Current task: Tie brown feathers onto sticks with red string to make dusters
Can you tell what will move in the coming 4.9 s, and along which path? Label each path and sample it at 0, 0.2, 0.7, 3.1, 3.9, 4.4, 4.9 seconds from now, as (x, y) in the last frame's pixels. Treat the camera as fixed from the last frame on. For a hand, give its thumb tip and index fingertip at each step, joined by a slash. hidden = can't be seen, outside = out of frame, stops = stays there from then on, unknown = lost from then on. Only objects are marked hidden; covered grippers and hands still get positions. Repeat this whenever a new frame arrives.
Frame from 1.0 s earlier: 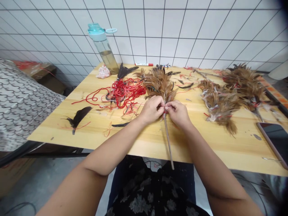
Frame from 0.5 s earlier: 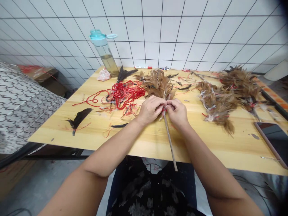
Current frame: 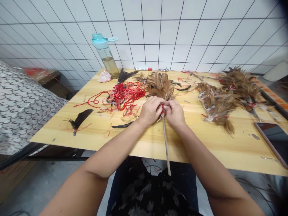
brown feather duster with red tie: (161, 94) (160, 92) (161, 93) (166, 95) (235, 74) (238, 85) (231, 83)
brown feather duster with red tie: (242, 89) (242, 89) (242, 89) (242, 89) (242, 89) (242, 89) (248, 92)
left hand: (161, 106)/(164, 105) (160, 104)/(162, 104) (161, 105)/(162, 105) (172, 116)/(163, 118) (252, 89)/(245, 90) (254, 93)/(246, 98) (262, 114)/(259, 113)
right hand: (166, 107)/(163, 107) (164, 106)/(162, 107) (164, 105)/(164, 105) (180, 100)/(182, 98) (280, 111)/(276, 108) outside (287, 120)/(287, 116)

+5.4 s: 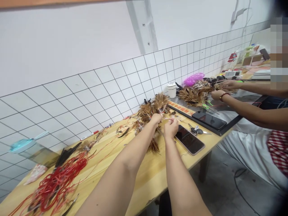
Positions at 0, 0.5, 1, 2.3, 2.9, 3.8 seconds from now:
brown feather duster with red tie: (160, 104) (132, 103) (112, 121) (113, 134) stops
left hand: (165, 115)/(163, 119) (132, 132)/(131, 135) (110, 150)/(113, 153) (109, 151)/(109, 152) (107, 150)/(109, 150) (107, 151)/(109, 149)
right hand: (170, 122)/(169, 119) (157, 122)/(155, 120) (102, 152)/(109, 153) (114, 152)/(115, 156) (111, 148)/(115, 154) (112, 152)/(114, 155)

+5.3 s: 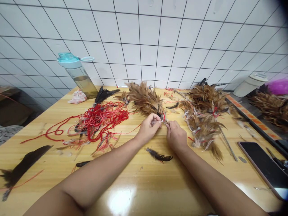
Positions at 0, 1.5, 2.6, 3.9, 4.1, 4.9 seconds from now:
brown feather duster with red tie: (148, 102) (217, 87) (232, 109) stops
small tuft of brown feathers: (124, 98) (124, 98) (124, 98) (137, 101) (140, 113) (140, 113)
small dark brown feather: (159, 156) (159, 156) (159, 156) (159, 156) (159, 156) (137, 101)
left hand: (162, 122)/(160, 122) (161, 126)/(164, 126) (148, 118)/(151, 118) (134, 106)/(132, 107) (132, 110)/(132, 107) (133, 108)/(134, 108)
right hand: (167, 125)/(167, 126) (230, 114)/(221, 116) (169, 127)/(166, 120) (167, 126)/(167, 127) stops

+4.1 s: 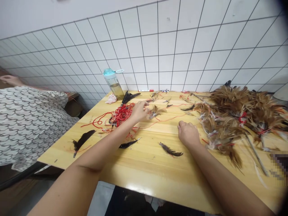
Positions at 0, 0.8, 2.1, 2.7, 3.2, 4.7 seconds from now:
small tuft of brown feathers: (154, 112) (154, 112) (175, 118) (176, 120) (171, 118) (181, 124)
small dark brown feather: (171, 151) (153, 102) hidden (164, 119) (164, 118) (170, 122)
right hand: (180, 127)/(180, 127) (180, 127)/(180, 127) (176, 127)/(177, 124) (179, 123)/(182, 129) (174, 127)/(174, 128) (186, 121)/(184, 126)

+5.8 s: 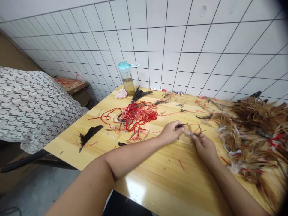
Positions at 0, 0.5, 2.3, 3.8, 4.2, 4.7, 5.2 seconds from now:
small tuft of brown feathers: (192, 132) (203, 134) (256, 127) stops
small dark brown feather: (180, 127) (187, 129) (230, 130) stops
thin curved black feather: (205, 117) (205, 117) (231, 132) (208, 117) (212, 125) stops
left hand: (184, 129)/(184, 129) (187, 133)/(187, 130) (239, 136)/(241, 135) (213, 122)/(209, 121) (212, 112)/(210, 110) (210, 110)/(210, 108) (220, 111)/(219, 109)
right hand: (192, 135)/(190, 138) (190, 137)/(186, 137) (187, 142)/(186, 137) (196, 137)/(194, 136) stops

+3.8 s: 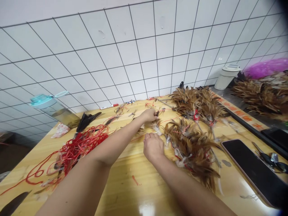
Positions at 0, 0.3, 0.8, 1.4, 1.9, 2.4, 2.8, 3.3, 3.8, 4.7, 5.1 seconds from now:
small tuft of brown feathers: (139, 133) (139, 133) (139, 133) (139, 133) (139, 133) (139, 133) (129, 133) (119, 139) (123, 136) (128, 133) (128, 138)
small dark brown feather: (131, 137) (131, 137) (131, 137) (131, 137) (131, 137) (131, 137) (122, 140) (116, 152) (125, 153) (128, 151) (127, 156)
thin curved black feather: (156, 114) (161, 120) stops
left hand: (158, 118)/(156, 119) (155, 110)/(154, 109) (157, 107)/(157, 105) (162, 106)/(162, 104) (185, 111)/(181, 111) (186, 108)/(182, 114) (130, 124)/(130, 122) (136, 135)/(138, 133) (110, 122)/(110, 120) (125, 115)/(127, 114) (130, 124)/(132, 123)
right hand: (146, 140)/(146, 140) (146, 141)/(146, 139) (146, 141)/(146, 140) (146, 141)/(145, 140) (147, 142)/(145, 140) (146, 136)/(144, 133) (145, 140)/(146, 139) (147, 136)/(150, 137) stops

